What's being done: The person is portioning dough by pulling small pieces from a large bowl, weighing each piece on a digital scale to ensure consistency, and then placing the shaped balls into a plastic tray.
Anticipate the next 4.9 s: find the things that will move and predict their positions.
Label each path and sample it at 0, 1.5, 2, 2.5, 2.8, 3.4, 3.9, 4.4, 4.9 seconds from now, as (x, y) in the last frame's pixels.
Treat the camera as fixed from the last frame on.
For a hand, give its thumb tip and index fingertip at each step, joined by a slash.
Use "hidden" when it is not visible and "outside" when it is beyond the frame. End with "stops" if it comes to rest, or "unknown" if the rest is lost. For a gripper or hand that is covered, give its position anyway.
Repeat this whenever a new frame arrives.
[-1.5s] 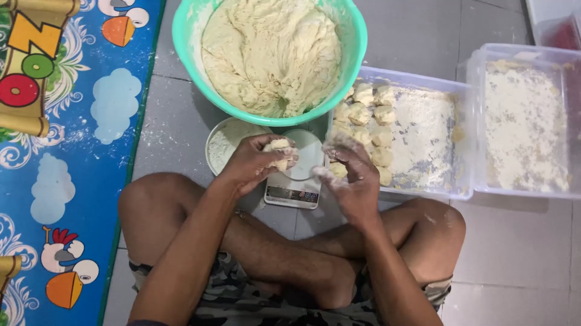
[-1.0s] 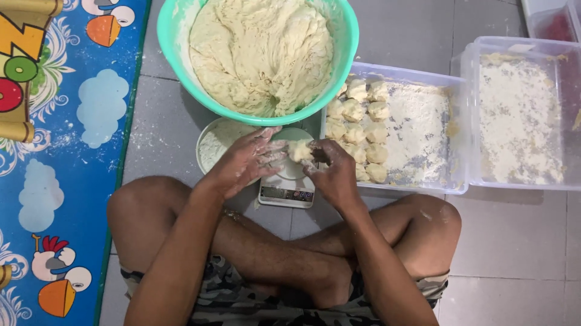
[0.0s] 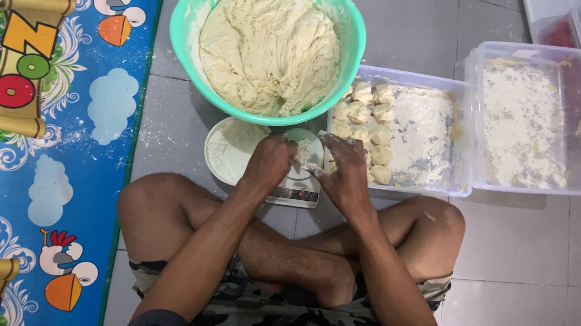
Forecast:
small piece of dough: (304, 151) (305, 152) (305, 152) (308, 149) (301, 142) (240, 162) (238, 161) (233, 154) (233, 158)
left hand: (289, 151)/(294, 153) (170, 106)/(182, 104) (174, 105)/(183, 102) (176, 105)/(184, 102) (182, 104)/(191, 102) (215, 146)/(214, 134) (210, 144)/(212, 132) stops
right hand: (311, 167)/(321, 141) (345, 143)/(356, 127) (312, 159)/(310, 140) (311, 156)/(314, 137) (312, 141)/(309, 128) (254, 163)/(232, 143) (248, 155)/(237, 146) (239, 152)/(234, 143) (244, 178)/(245, 169)

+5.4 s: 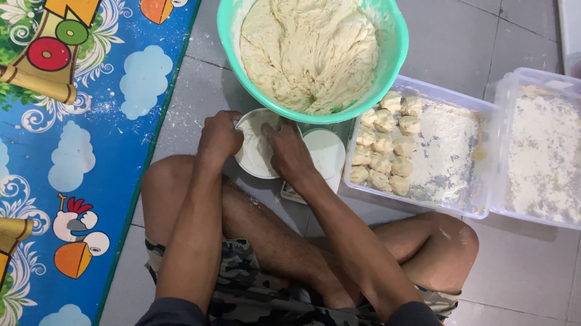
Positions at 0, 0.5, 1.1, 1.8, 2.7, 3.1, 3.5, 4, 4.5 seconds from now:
small piece of dough: hidden hidden (264, 147) (257, 153) (263, 143) (274, 141) (268, 140) (268, 138) (270, 134)
left hand: (237, 134)/(238, 118) (237, 133)/(238, 119) (236, 130)/(240, 117) (237, 131)/(240, 118) (238, 130)/(243, 116) (270, 146)/(272, 128) (258, 142)/(266, 128) (270, 144)/(274, 131) (263, 137)/(272, 127)
right hand: (279, 146)/(264, 129) (271, 161)/(263, 149) (266, 155)/(261, 141) (267, 154)/(256, 142) (268, 147)/(261, 135) (274, 150)/(272, 137) (282, 150)/(274, 133) (267, 144)/(279, 125) (285, 151)/(279, 129)

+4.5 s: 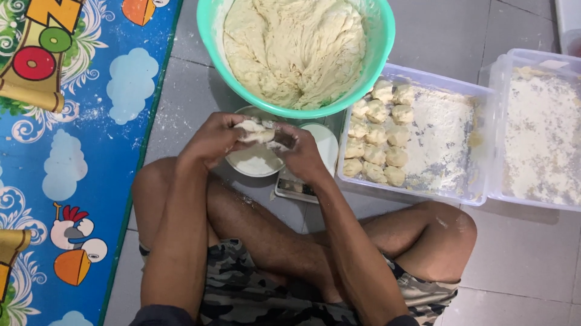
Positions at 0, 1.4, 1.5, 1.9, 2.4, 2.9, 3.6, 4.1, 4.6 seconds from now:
small piece of dough: (256, 132) (258, 137) (261, 137) (258, 139) (262, 132) (265, 142) (260, 140) (259, 139) (256, 138)
left hand: (249, 136)/(258, 125) (250, 138)/(259, 136) (254, 135)/(264, 129) (255, 146)/(267, 138) (253, 130)/(263, 122) (259, 144)/(263, 131) (253, 140)/(260, 127) (256, 149)/(264, 140) (262, 146)/(263, 111)
right hand: (272, 148)/(265, 126) (262, 145)/(268, 131) (262, 146)/(271, 132) (262, 143)/(268, 135) (276, 146)/(275, 136) (263, 149)/(272, 131) (270, 151)/(270, 139) (254, 148)/(272, 136) (261, 148)/(270, 138)

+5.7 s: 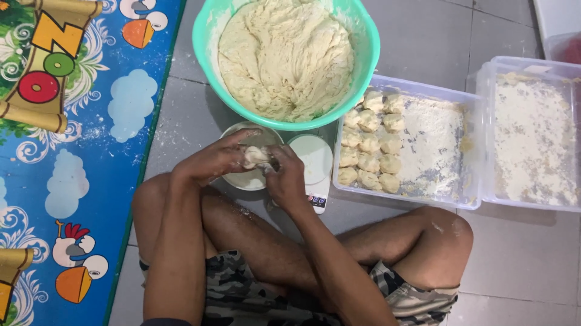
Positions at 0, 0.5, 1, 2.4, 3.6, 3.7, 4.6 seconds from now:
small piece of dough: (256, 157) (253, 149) (252, 148) (239, 140) (255, 156) (255, 158) (265, 154)
left hand: (249, 160)/(262, 132) (260, 160)/(263, 143) (260, 160)/(265, 147) (243, 142)/(246, 133) (254, 144)/(251, 131) (262, 138)/(254, 132) (262, 152)/(268, 144)
right hand: (262, 163)/(263, 148) (269, 162)/(278, 138) (269, 171)/(271, 138) (268, 163)/(271, 142) (261, 160)/(263, 145) (257, 165)/(258, 148) (272, 158)/(269, 141)

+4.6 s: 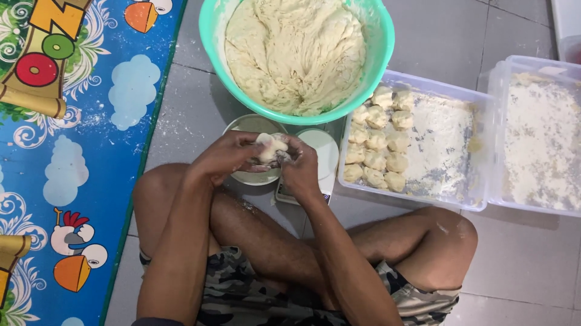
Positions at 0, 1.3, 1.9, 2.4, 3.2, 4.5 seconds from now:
small piece of dough: (271, 148) (265, 152) (260, 150) (255, 148) (256, 143) (270, 144)
left hand: (269, 146)/(274, 138) (259, 155)/(264, 135) (257, 145)/(258, 137) (253, 150)/(259, 132) (253, 145)/(260, 131) (272, 147)/(273, 135)
right hand: (278, 153)/(275, 134) (262, 162)/(268, 141) (264, 148)/(273, 137) (258, 159)/(274, 137) (274, 149)/(271, 141) (280, 155)/(278, 141)

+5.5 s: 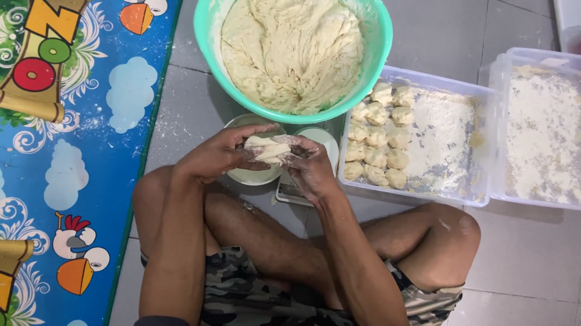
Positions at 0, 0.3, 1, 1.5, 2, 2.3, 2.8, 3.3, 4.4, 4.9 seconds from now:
small piece of dough: (268, 149) (270, 148) (271, 152) (254, 149) (255, 151) (256, 153) (250, 148) (251, 145) (258, 149) (254, 145)
left hand: (262, 151)/(275, 125) (259, 153)/(258, 137) (268, 168)/(278, 144) (249, 155)/(252, 139) (254, 150)/(262, 145) (252, 158)/(257, 141) (254, 157)/(252, 139) (246, 148)/(249, 133) (261, 153)/(256, 136) (255, 148)/(266, 135)
right hand: (278, 158)/(279, 140) (281, 156)/(282, 139) (281, 154)/(296, 143) (297, 142)/(300, 138) (287, 150)/(289, 147) (273, 173)/(273, 141) (253, 154)/(256, 142) (265, 148)/(264, 134) (268, 162)/(264, 145) (257, 162)/(262, 137)

